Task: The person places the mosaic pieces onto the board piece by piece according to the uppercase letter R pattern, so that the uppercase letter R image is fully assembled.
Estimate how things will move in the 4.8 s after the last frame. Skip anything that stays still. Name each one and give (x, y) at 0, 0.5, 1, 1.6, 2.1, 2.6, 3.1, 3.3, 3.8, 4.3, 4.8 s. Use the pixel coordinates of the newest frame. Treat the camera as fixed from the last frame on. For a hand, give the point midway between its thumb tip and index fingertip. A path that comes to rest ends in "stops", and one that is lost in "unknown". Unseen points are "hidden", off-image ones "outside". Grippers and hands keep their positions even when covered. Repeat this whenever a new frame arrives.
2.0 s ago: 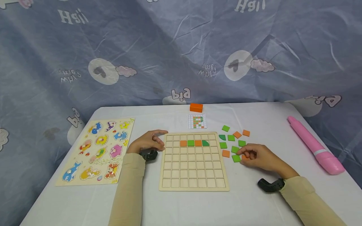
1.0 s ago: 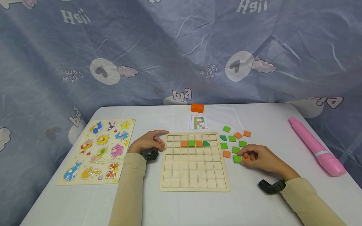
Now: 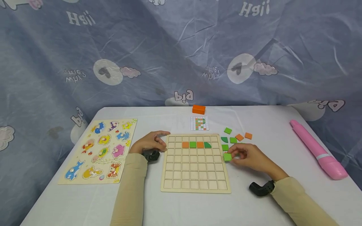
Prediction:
light green square tile: (227, 157) (209, 155) (196, 151) (188, 151) stops
right hand: (234, 159) (216, 156) (203, 152) (194, 152) (191, 152) (192, 152) (206, 150) (216, 151) (242, 155) (254, 157) (257, 161)

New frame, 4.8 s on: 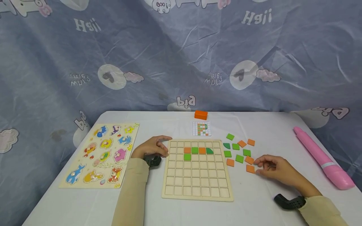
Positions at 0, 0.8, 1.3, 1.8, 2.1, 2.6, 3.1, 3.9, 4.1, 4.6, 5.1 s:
orange square tile: (250, 169) (250, 169) (251, 168) (245, 167) (237, 167) (216, 164) (202, 161) (190, 163) (188, 163) stops
right hand: (260, 168) (258, 171) (258, 169) (253, 168) (243, 169) (224, 165) (208, 163) (196, 164) (195, 164) (193, 164) (203, 161)

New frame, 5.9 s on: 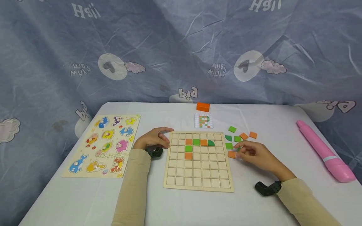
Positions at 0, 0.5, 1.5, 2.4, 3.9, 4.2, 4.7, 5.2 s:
light green square tile: (241, 150) (241, 150) (241, 151) (237, 150) (201, 154) (198, 155) stops
right hand: (240, 153) (246, 153) (249, 154) (245, 153) (208, 155) (206, 156) (204, 157) (207, 154)

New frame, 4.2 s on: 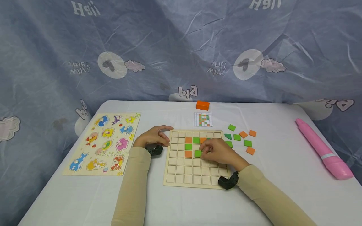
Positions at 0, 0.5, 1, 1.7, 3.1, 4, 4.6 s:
orange square tile: (231, 152) (231, 152) (231, 152) (231, 152) (231, 152) (232, 152) (224, 151)
right hand: (205, 154) (204, 155) (207, 152) (234, 147) (239, 155) (240, 153) (231, 152)

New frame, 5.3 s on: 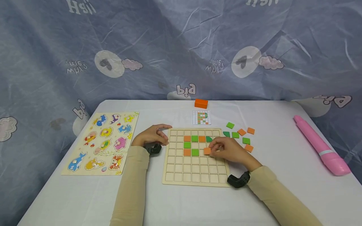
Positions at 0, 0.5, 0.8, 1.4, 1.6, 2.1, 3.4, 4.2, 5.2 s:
right hand: (214, 152) (210, 154) (211, 154) (210, 154) (210, 154) (220, 148) (258, 139) (254, 143) (254, 141)

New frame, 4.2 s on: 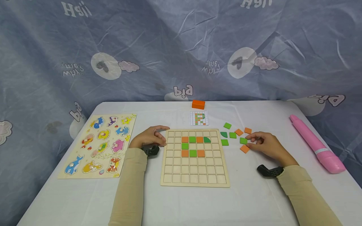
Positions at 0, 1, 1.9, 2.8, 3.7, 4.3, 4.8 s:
dark green quarter-circle tile: (224, 134) (224, 134) (224, 134) (224, 134) (225, 136) (216, 145) (211, 150)
right hand: (251, 142) (251, 141) (236, 135) (228, 135) (231, 133) (223, 145) (217, 150)

